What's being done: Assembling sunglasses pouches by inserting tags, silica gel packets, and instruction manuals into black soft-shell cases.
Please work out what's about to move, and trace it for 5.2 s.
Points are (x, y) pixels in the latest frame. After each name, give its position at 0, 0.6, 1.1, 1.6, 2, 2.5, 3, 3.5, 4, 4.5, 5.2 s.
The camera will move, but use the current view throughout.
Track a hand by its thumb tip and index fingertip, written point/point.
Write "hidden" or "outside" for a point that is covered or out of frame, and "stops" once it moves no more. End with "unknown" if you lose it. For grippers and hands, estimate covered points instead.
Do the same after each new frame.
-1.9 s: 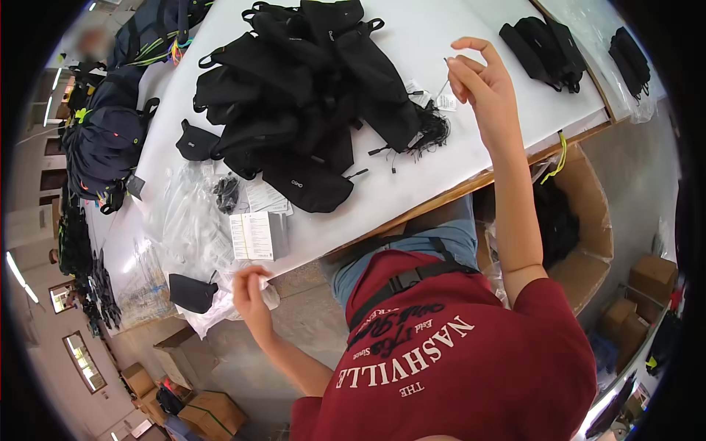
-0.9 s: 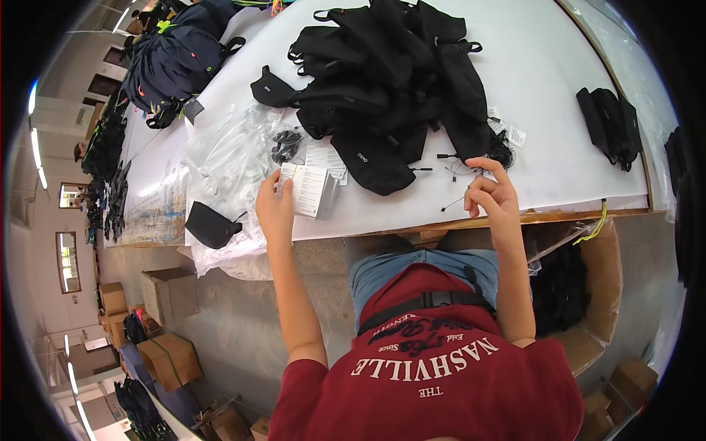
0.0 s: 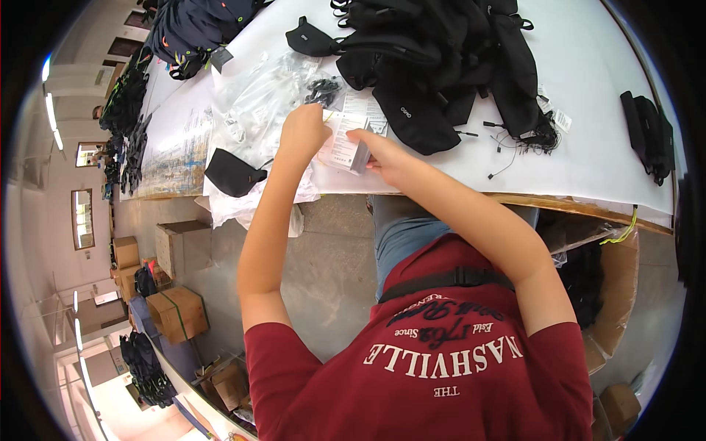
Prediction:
stack of printed tags: (346, 146) (328, 135) (328, 134) (331, 136) (353, 136) (326, 138) (342, 131) (326, 135) (333, 140) (329, 136) (324, 143)
thin rubber band: (332, 121) (305, 134) (294, 133) (301, 163) (313, 167) (310, 180) hidden hidden hidden hidden hidden
left hand: (321, 127)/(314, 125) (300, 130)/(293, 130) (294, 121)/(290, 125) (302, 159)/(306, 161) (313, 158)/(310, 165) (349, 271)/(349, 271) (318, 168)/(303, 173) (316, 225)/(312, 228) (337, 188)/(342, 192) (305, 127)/(313, 135) (293, 136)/(302, 141)
right hand: (343, 132)/(344, 143) (328, 130)/(339, 141) (327, 133)/(342, 142) (337, 134)/(346, 146) (370, 135)/(353, 134) (333, 137)/(347, 144) (352, 128)/(355, 128) (334, 128)/(350, 134) (381, 166)/(380, 167) (327, 137)/(360, 140) (532, 124)/(509, 126)

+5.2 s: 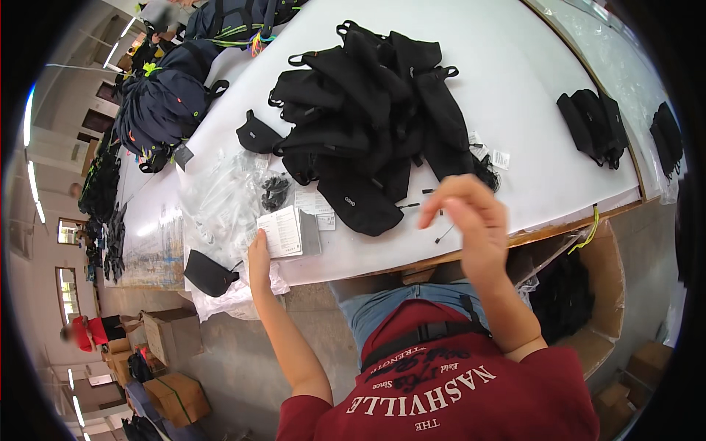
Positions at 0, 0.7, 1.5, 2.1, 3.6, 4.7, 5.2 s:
black tag string: hidden (442, 207) (472, 144) (435, 233) (433, 246) (453, 259) (420, 271)
dark folded hang tag: hidden (270, 233) (324, 236) (415, 248) (422, 244) (454, 257) (415, 276)
black zippered pouch: hidden (330, 139) (330, 139) (330, 139) (300, 166) (399, 216) (394, 219)
left hand: (259, 230)/(268, 232) (266, 231)/(258, 232) (337, 234)/(327, 211) (424, 245)/(421, 233) (262, 170)/(260, 164) (417, 271)/(411, 260) (393, 273)/(390, 270)
right hand: (448, 203)/(428, 210) (438, 230)/(442, 222) (473, 146)/(473, 144) (434, 241)/(436, 213) (434, 248)/(434, 250) (458, 261)/(460, 259) (426, 277)/(427, 270)

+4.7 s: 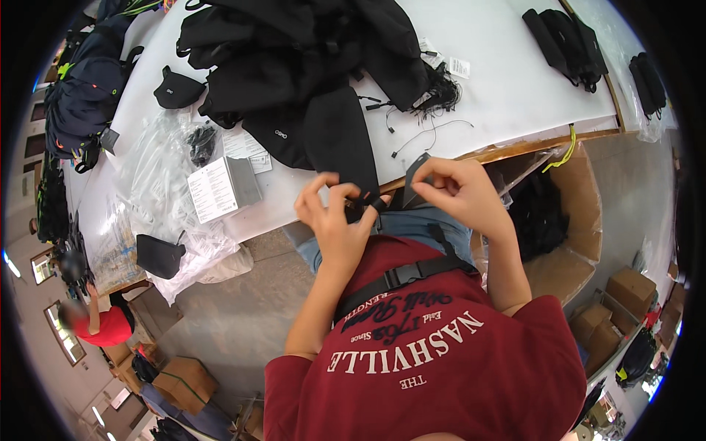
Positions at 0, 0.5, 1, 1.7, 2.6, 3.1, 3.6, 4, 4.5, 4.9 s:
black tag string: (414, 184) (376, 204) (383, 207) (386, 224) hidden hidden hidden hidden hidden (464, 189)
dark folded hang tag: (415, 182) (369, 211) (379, 192) (394, 195) hidden hidden hidden (462, 208) (496, 147) (467, 123)
black zippered pouch: (340, 141) (330, 147) (331, 150) (341, 151) (393, 206) (395, 219) (382, 221) (358, 210) (371, 238) (417, 240)
left hand: (373, 202)/(363, 190) (343, 211)/(338, 208) (371, 219)/(367, 211) (383, 223)/(367, 217) (369, 206)/(381, 193) (372, 232)/(384, 215) (355, 232)/(361, 216) (339, 231)/(331, 225) (353, 269)/(361, 253) (398, 266)/(397, 258)
right hand: (420, 187)/(422, 183) (383, 210)/(384, 202) (396, 201)/(399, 196) (392, 220)/(397, 220) (407, 198)/(420, 194) (414, 217)/(427, 210) (439, 243)/(421, 211) (447, 245)/(440, 197) (493, 157)/(486, 151) (468, 128)/(457, 145)

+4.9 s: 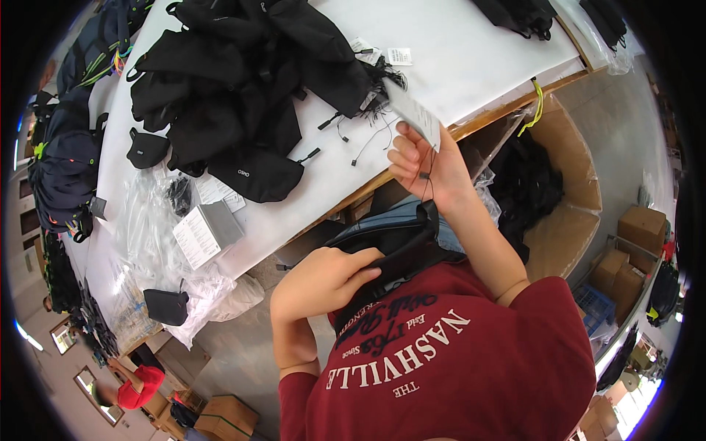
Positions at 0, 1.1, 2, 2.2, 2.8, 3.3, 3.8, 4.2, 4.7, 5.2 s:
dark folded hang tag: (411, 112) (365, 207) hidden hidden hidden hidden hidden hidden hidden hidden
black zippered pouch: (386, 245) (372, 209) (438, 178) (433, 152) (283, 169) (291, 176) (337, 192) (298, 185) (288, 183) (323, 194)
white silica gel packet: (399, 56) (399, 56) (412, 57) (419, 140) hidden hidden hidden hidden hidden hidden
left hand: (377, 272)/(376, 264) (369, 234)/(360, 219) (417, 64)/(410, 57) (406, 132)/(404, 114) (295, 175)/(298, 157) (287, 185)/(287, 162) (345, 193)/(343, 177) (292, 176)/(305, 162) (276, 174)/(291, 161) (304, 204)/(261, 176)
right hand: (415, 117)/(407, 139) (392, 201)/(394, 196) (455, 206)/(459, 194) (445, 182)/(448, 170) (335, 197)/(366, 188) (372, 162)/(377, 195) (360, 126)/(364, 104) (344, 216)/(349, 202) (369, 216)/(372, 201) (398, 190)/(374, 161)

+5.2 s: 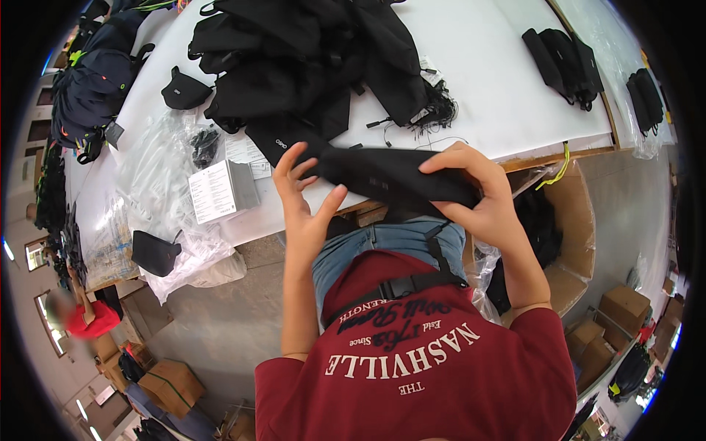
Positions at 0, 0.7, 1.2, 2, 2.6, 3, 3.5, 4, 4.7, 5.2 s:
black tag string: (436, 141) (436, 141) (436, 141) (470, 114) (460, 138) (459, 111) (441, 131) (420, 150) (378, 171) (376, 184)
black zippered pouch: (392, 180) (414, 215) (499, 66) stops
dark folded hang tag: hidden hidden hidden (186, 182) (173, 187) (206, 192) (353, 238) (365, 258) (362, 203) (357, 206)
left hand: (339, 189)/(304, 150) (357, 224)/(360, 202) (270, 187)/(280, 184) (190, 182)/(178, 176) (175, 190)/(170, 179) (226, 199)/(215, 185) (334, 236)/(337, 225) (368, 265)/(368, 254) (361, 194)/(363, 192) (360, 200)/(354, 182)
right hand: (435, 201)/(426, 169) (470, 192)/(467, 178) (500, 112)/(499, 101) (498, 92)/(499, 97) (484, 100)/(486, 103) (474, 104)/(474, 93) (450, 132)/(451, 96) (430, 154)/(444, 100) (377, 194)/(380, 144) (379, 190)/(382, 185)

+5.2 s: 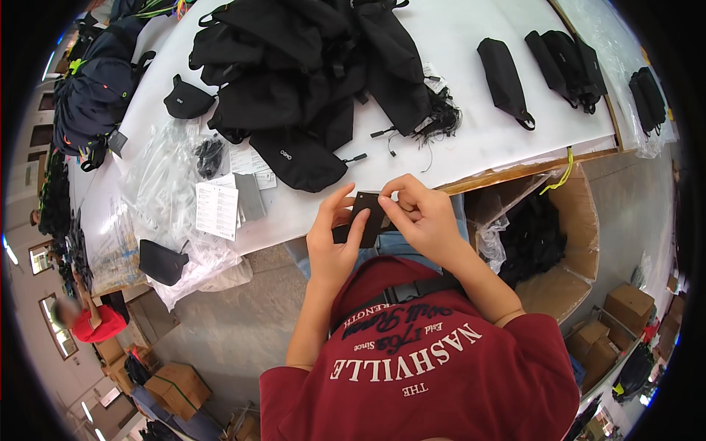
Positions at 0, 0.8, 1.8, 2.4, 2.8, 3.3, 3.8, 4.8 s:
black tag string: (382, 196) (378, 203) (402, 183) (390, 163) (388, 173) (382, 197) (386, 200) hidden
dark folded hang tag: (363, 218) (375, 234) (387, 215) (396, 186) (391, 199) (394, 183) (390, 177) (394, 209)
black zippered pouch: hidden (327, 118) (330, 97) (364, 108) (362, 114) (367, 116) (370, 118) (364, 118)
left hand: (365, 213)/(360, 195) (362, 213)/(367, 202) (343, 76)/(333, 75) (371, 164)/(372, 152) (345, 181)/(345, 176) (365, 207)/(366, 203) (384, 209)/(382, 210) (402, 230)/(397, 230)
right hand: (385, 203)/(388, 198) (382, 209)/(383, 209) (406, 191)/(403, 193) (392, 166)/(391, 160) (400, 178)/(397, 169) (413, 189)/(418, 184) (395, 199)/(394, 199) (377, 186)/(387, 175)

